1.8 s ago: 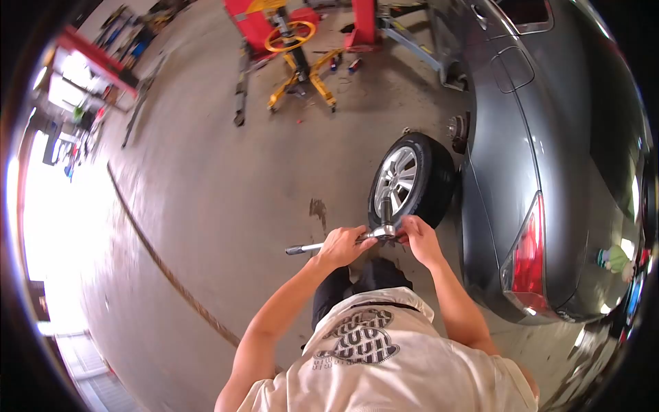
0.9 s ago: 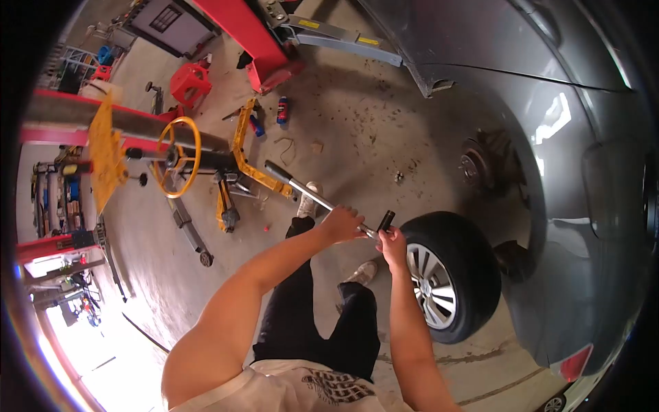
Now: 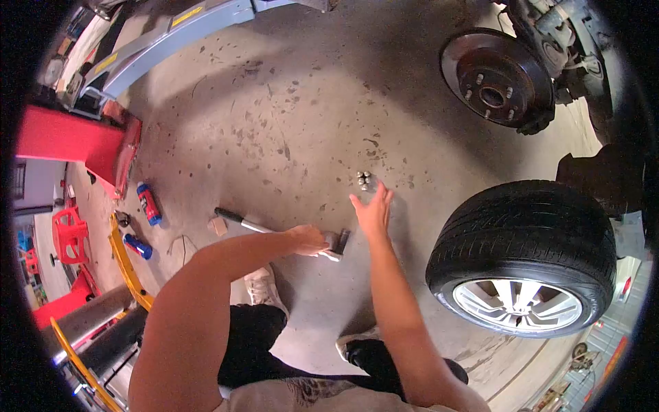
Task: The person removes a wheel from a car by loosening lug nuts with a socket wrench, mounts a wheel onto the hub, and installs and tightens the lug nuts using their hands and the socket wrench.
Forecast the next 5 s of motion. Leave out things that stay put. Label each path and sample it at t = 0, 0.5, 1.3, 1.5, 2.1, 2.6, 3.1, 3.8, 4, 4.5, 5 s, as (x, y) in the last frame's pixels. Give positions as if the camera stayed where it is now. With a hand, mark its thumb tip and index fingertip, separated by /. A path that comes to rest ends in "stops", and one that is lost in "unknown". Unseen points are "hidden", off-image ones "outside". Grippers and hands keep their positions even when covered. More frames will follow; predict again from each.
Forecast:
car wheel with silver rim and black tire: (521, 263) (521, 263) (529, 269) (527, 268) (504, 276) (503, 235) (467, 147) (439, 128) (441, 129) (482, 138) (472, 119)
bunch of chrome lug nuts: (364, 180) (350, 193) (350, 222) stops
left hand: (317, 253)/(318, 244) (349, 193)/(351, 182) (510, 281)/(541, 228) (543, 290)/(577, 231) (474, 244)/(507, 186) (494, 282)/(590, 222) (353, 129)/(321, 18) (296, 153)/(242, 72) (324, 174)/(265, 95) (481, 165)/(533, 76) (432, 141)/(436, 105)
right hand: (356, 194)/(381, 183) (348, 201)/(355, 192) (556, 330)/(555, 325) (564, 315)/(556, 307) (503, 326)/(514, 323) (449, 235)/(477, 220) (407, 292)/(425, 257) (488, 202)/(494, 194) (503, 190)/(502, 189) (532, 194)/(516, 212) (520, 198)/(508, 204)

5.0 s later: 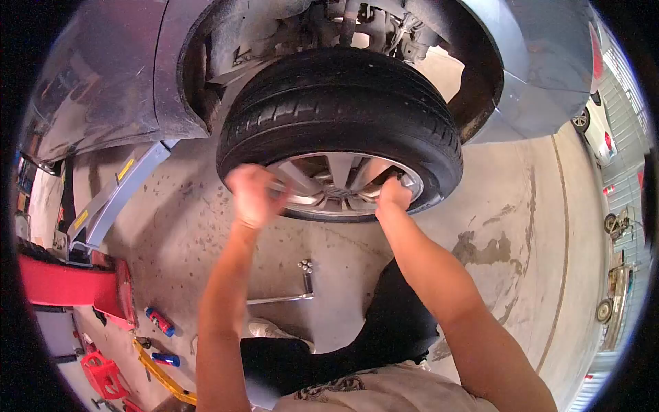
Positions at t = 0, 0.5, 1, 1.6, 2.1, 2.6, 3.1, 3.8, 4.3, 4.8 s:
car wheel with silver rim and black tire: (340, 144) (311, 146) (335, 136) (326, 126) (329, 110) (332, 106) (332, 110) (323, 105) stops
left hand: (288, 190)/(272, 172) (239, 204)/(248, 192) (259, 175)/(267, 161) (260, 168)/(266, 152) (257, 136)/(262, 120) (265, 131)/(270, 115) (264, 127)/(269, 113) (260, 124)/(268, 111) (281, 157)/(313, 148) (288, 150)/(319, 134)
right hand: (392, 175)/(391, 184) (368, 162)/(377, 173) (391, 166)/(390, 168) (382, 135)/(386, 142) (397, 120)/(390, 121) (396, 123)/(389, 127) (396, 125)/(389, 129) (349, 100)/(377, 112) (345, 95)/(374, 110) (345, 96)/(373, 106)

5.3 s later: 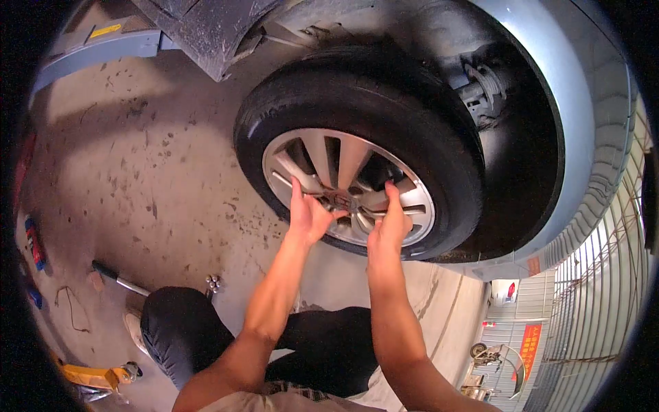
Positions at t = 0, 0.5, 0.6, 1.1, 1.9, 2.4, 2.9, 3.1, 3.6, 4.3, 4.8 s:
car wheel with silver rim and black tire: (356, 163) (356, 164) (354, 163) (342, 169) (357, 163) (362, 160) (363, 168) (365, 172) (363, 170) (359, 159) (360, 165)
left hand: (294, 175)/(333, 172) (294, 172)/(331, 169) (293, 172)/(328, 169) (291, 174)/(328, 171) (265, 173)/(287, 191) (305, 160)/(311, 165) (307, 162)/(310, 168) (312, 162)/(316, 168) (308, 161)/(314, 166) (306, 159)/(310, 165) (303, 185)/(282, 184)
right hand: (389, 184)/(393, 185) (392, 186)/(396, 187) (393, 187)/(394, 188) (396, 186)/(391, 186) (387, 182)/(390, 200) (381, 184)/(400, 214) (393, 190)/(401, 216) (398, 191)/(401, 207) (402, 184)/(406, 204) (397, 184)/(400, 192) (401, 180)/(401, 192)

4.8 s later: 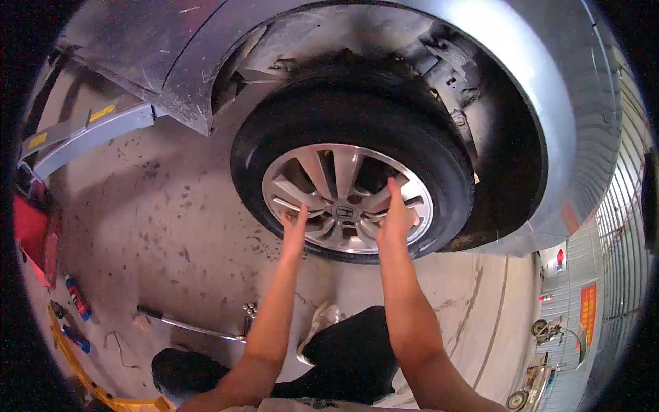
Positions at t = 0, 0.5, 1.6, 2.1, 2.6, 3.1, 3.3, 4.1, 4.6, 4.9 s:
car wheel with silver rim and black tire: (351, 175) (347, 172) (345, 191) (340, 185) (343, 177) (346, 176) (352, 166) (416, 180) (386, 181) (375, 177)
left hand: (305, 206)/(291, 208) (323, 214)/(331, 212) (330, 211)/(341, 219) (327, 211)/(342, 214) (330, 214)/(344, 212) (331, 216)/(345, 216) (326, 216)/(324, 220) (417, 167)/(427, 120) (418, 89)/(389, 71) (430, 100)/(398, 86)
right hand: (389, 179)/(397, 190) (393, 186)/(395, 188) (387, 179)/(384, 182) (386, 186)/(386, 186) (390, 192)/(392, 196) (378, 197)/(384, 194) (377, 199)/(384, 195) (383, 212)/(362, 182) (358, 236)/(342, 221) (333, 199)/(315, 197)

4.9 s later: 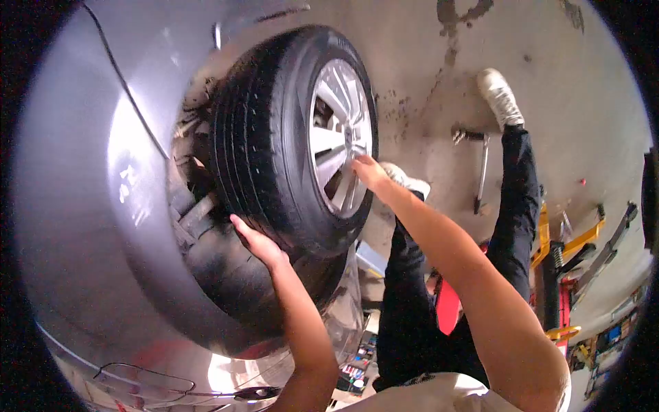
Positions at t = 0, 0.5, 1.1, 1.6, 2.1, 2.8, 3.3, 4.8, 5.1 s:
car wheel with silver rim and black tire: (304, 142) (306, 141) (310, 149) (304, 143) (302, 141) (303, 145) (308, 141) (313, 155) (313, 162)
left hand: (231, 219)/(238, 213) (234, 205)/(240, 194) (240, 208)/(243, 199) (241, 209)/(242, 202) (241, 217)/(241, 208) (239, 224)/(237, 214) (231, 223)/(227, 213) (329, 182)/(328, 174) (333, 182)/(330, 176)
right hand: (349, 162)/(352, 161) (350, 146)/(348, 152) (362, 160)/(361, 167) (355, 162)/(351, 168) (351, 162)/(347, 167) (352, 163)/(345, 170) (349, 162)/(345, 170) (342, 156)/(355, 130) (329, 148)/(349, 128)

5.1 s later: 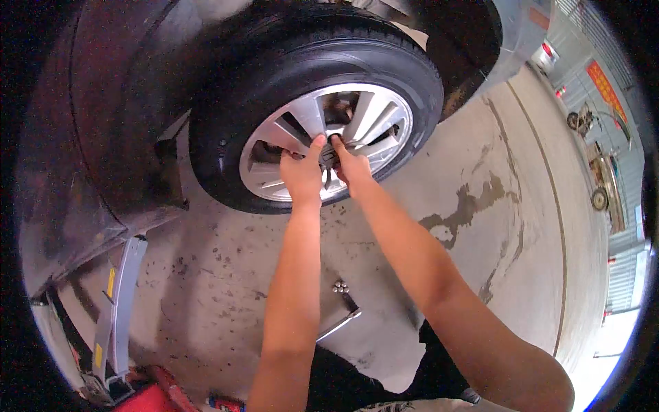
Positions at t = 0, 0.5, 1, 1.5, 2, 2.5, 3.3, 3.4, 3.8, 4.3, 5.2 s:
single chrome lug nut: hidden hidden hidden hidden hidden hidden (344, 276) (342, 258) (341, 143) (334, 141) (335, 142)
left hand: (322, 138)/(301, 142) (339, 178)/(301, 169) (328, 176)/(299, 157) (330, 168)/(301, 156) (325, 162)/(300, 154) (338, 155)/(301, 150) (339, 155)/(295, 153) (339, 155)/(296, 151) (322, 156)/(294, 153) (316, 158)/(297, 153) (309, 159)/(294, 153)
right hand: (334, 137)/(337, 161) (335, 147)/(348, 165) (331, 149)/(344, 152) (328, 160)/(372, 156) (328, 155)/(357, 148) (342, 166)/(353, 161) (340, 280)/(341, 276) (339, 260)/(342, 257) (340, 151)/(345, 148) (339, 143)/(334, 148) (343, 140)/(328, 152)

